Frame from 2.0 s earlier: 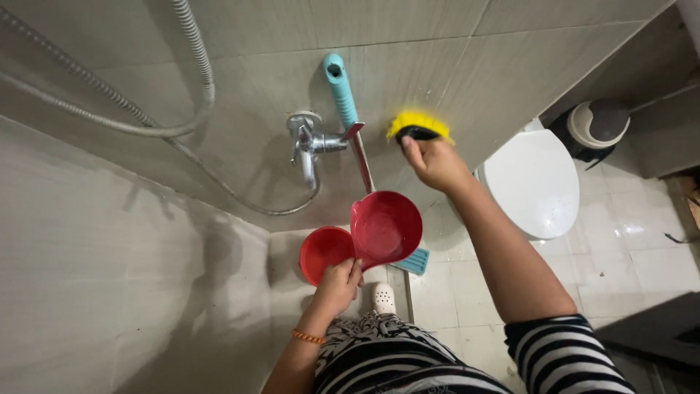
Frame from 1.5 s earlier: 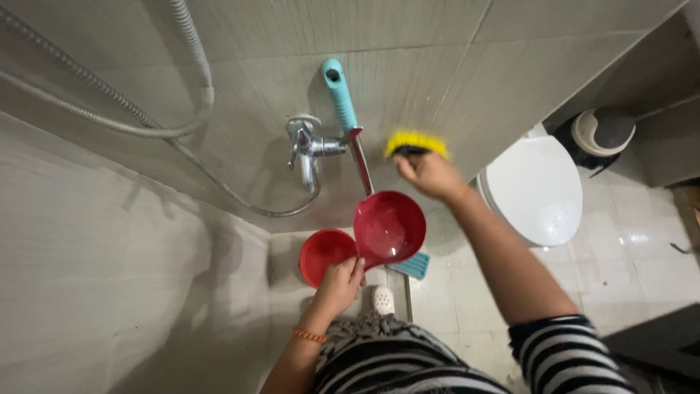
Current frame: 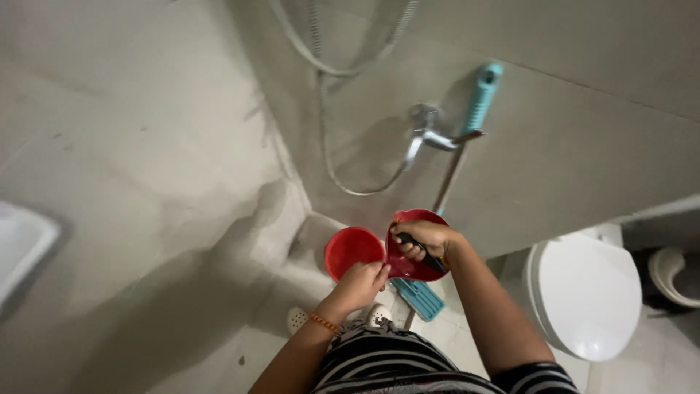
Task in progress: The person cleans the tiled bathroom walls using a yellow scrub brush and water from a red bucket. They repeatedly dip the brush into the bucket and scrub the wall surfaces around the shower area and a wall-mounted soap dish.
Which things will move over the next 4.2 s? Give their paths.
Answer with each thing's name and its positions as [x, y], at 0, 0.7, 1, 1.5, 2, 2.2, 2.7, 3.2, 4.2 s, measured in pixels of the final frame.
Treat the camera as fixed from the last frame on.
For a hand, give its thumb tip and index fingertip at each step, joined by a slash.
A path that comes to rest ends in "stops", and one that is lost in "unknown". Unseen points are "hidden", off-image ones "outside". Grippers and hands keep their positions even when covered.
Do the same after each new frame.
yellow scrub brush with black handle: [419, 247] [288, 216] [237, 191] [96, 48] [157, 106] [180, 126] [158, 60] [181, 91] [199, 172]
dark red water dipper with handle: [418, 246] [282, 231] [239, 219] [221, 212] [216, 213] [217, 210] [220, 213] [221, 212] [218, 221]
left hand: [390, 267]/[381, 279] [258, 260]/[257, 273] [225, 249]/[233, 265] [203, 251]/[217, 266] [203, 252]/[216, 271] [204, 248]/[216, 266] [202, 250]/[216, 268] [205, 249]/[218, 265] [207, 257]/[219, 276]
right hand: [394, 230]/[402, 238] [278, 223]/[290, 216] [228, 191]/[243, 193] [79, 44]/[120, 48] [146, 103]/[177, 111] [172, 131]/[203, 126] [144, 64]/[183, 68] [168, 84]/[194, 92] [193, 184]/[211, 183]

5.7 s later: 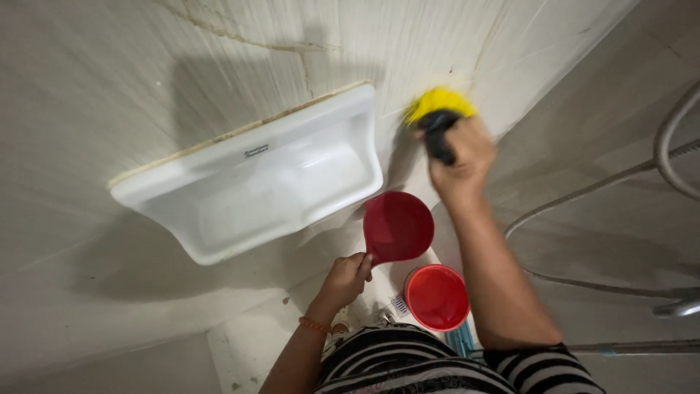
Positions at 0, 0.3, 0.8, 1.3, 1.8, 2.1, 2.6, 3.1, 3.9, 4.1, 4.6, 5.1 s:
yellow scrub brush with black handle: [439, 118] [411, 160] [408, 177] [413, 173] [417, 173] [411, 187] [419, 194] [414, 239] [428, 157] [444, 126] [434, 155] [416, 178]
right hand: [422, 128]/[442, 147] [406, 173]/[419, 182] [406, 200]/[406, 187] [411, 206]/[409, 196] [413, 196]/[411, 189] [407, 208]/[401, 205] [409, 215]/[405, 207] [386, 247]/[389, 245] [429, 169]/[437, 171] [446, 141]/[457, 145] [431, 178]/[424, 170] [408, 196]/[405, 194]

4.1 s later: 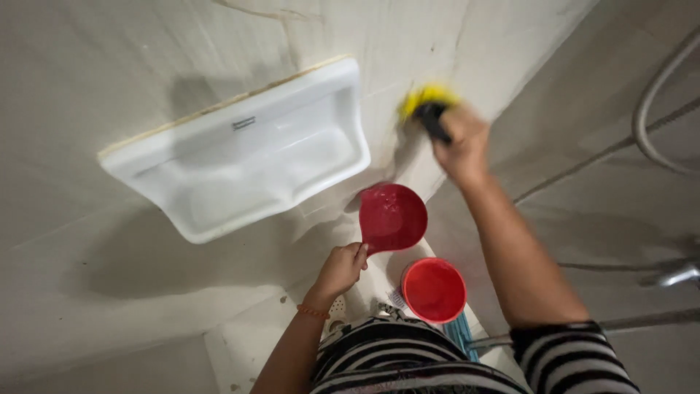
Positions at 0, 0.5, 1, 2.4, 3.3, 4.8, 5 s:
yellow scrub brush with black handle: [430, 111] [421, 141] [405, 166] [411, 182] [399, 158] [418, 112] [427, 114]
dark red water dipper with handle: [393, 217] [393, 221] [389, 223] [377, 227] [383, 225] [398, 215] [402, 214]
left hand: [367, 245]/[364, 263] [367, 248]/[364, 269] [364, 249]/[360, 269] [354, 254]/[352, 268] [356, 250]/[355, 267] [372, 240]/[369, 259] [374, 239]/[372, 259]
right hand: [433, 125]/[443, 129] [419, 164]/[412, 155] [398, 184]/[395, 181] [399, 197]/[396, 188] [395, 181]/[395, 172] [415, 127]/[426, 131] [427, 129]/[433, 133]

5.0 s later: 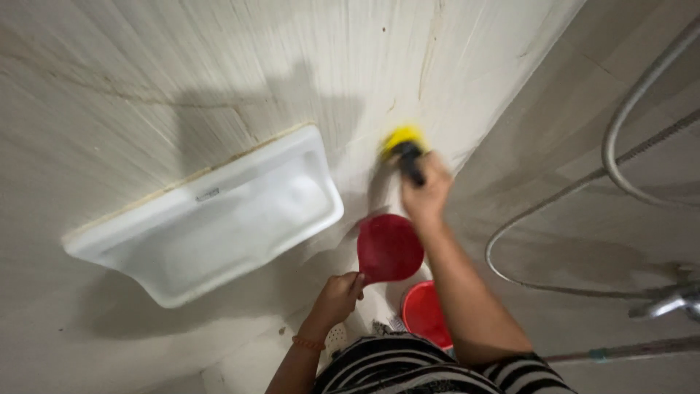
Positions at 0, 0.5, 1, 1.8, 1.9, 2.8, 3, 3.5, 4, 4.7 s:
yellow scrub brush with black handle: [406, 151] [412, 253] [393, 256] [383, 179] [383, 192] [399, 204] [413, 164] [415, 182] [450, 109] [424, 140]
dark red water dipper with handle: [390, 247] [401, 258] [407, 259] [399, 254] [396, 256] [384, 251] stops
left hand: [364, 275]/[363, 294] [379, 281]/[378, 297] [381, 285]/[380, 300] [372, 279]/[369, 298] [372, 277]/[367, 298] [360, 277]/[357, 297] [362, 272]/[359, 291] [363, 273]/[359, 294] [364, 272]/[362, 291] [362, 274]/[364, 290]
right hand: [407, 165]/[413, 169] [394, 244]/[395, 237] [381, 262]/[384, 251] [378, 208]/[388, 204] [381, 221]/[380, 213] [397, 226]/[390, 220] [416, 189]/[413, 185] [405, 190]/[422, 202] [453, 99]/[455, 115] [431, 142]/[433, 160]

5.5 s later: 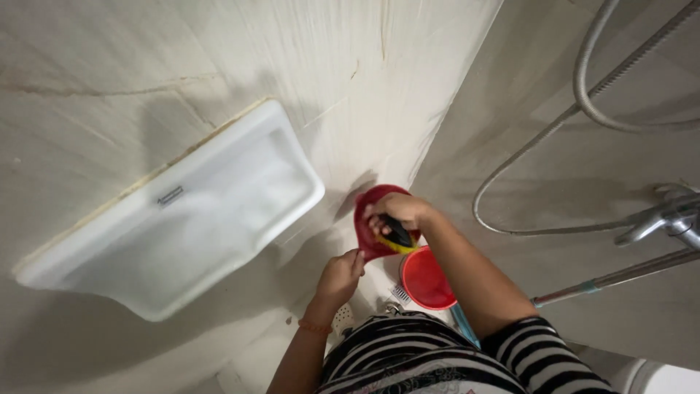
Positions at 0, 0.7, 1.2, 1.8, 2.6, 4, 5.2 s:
yellow scrub brush with black handle: [395, 231] [388, 143] outside [410, 1] [368, 112] [373, 90] [390, 84]
dark red water dipper with handle: [385, 221] [393, 210] [400, 216] [397, 213] [386, 217] [385, 210] [374, 225]
left hand: [363, 252]/[362, 264] [368, 243]/[369, 258] [372, 247]/[371, 265] [369, 246]/[370, 268] [362, 248]/[363, 271] [361, 244]/[363, 266] [355, 259]/[358, 281]
right hand: [369, 208]/[364, 218] [404, 132]/[401, 148] outside/[449, 24] outside/[433, 32] [381, 121]/[383, 148] [402, 89]/[396, 125] [430, 94]/[411, 125]

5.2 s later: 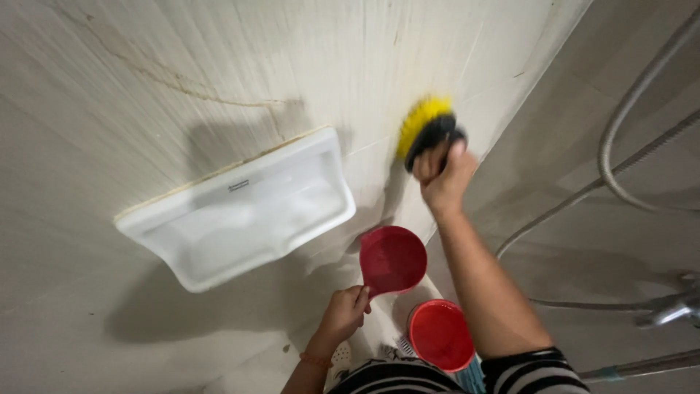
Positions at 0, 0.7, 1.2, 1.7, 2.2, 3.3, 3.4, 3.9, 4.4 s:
yellow scrub brush with black handle: [429, 132] [402, 262] [403, 259] [420, 24] [385, 129] [463, 125] [448, 172] [443, 251] [473, 186]
dark red water dipper with handle: [393, 258] [404, 255] [406, 257] [415, 236] [410, 239] [423, 241] [427, 240] [453, 250] [463, 220]
left hand: [368, 287]/[368, 310] [378, 283]/[375, 299] [379, 283]/[376, 302] [380, 260]/[377, 285] [378, 263]/[375, 288] [397, 269]/[396, 290] [403, 270]/[401, 290] [429, 280]/[427, 290] [439, 240]/[430, 261]
right hand: [463, 145]/[443, 170] [377, 242]/[381, 253] [392, 231]/[397, 248] outside/[454, 42] [406, 142]/[398, 171] [499, 106]/[482, 145] [476, 134]/[470, 166] [432, 226]/[429, 239] [490, 176]/[480, 198]

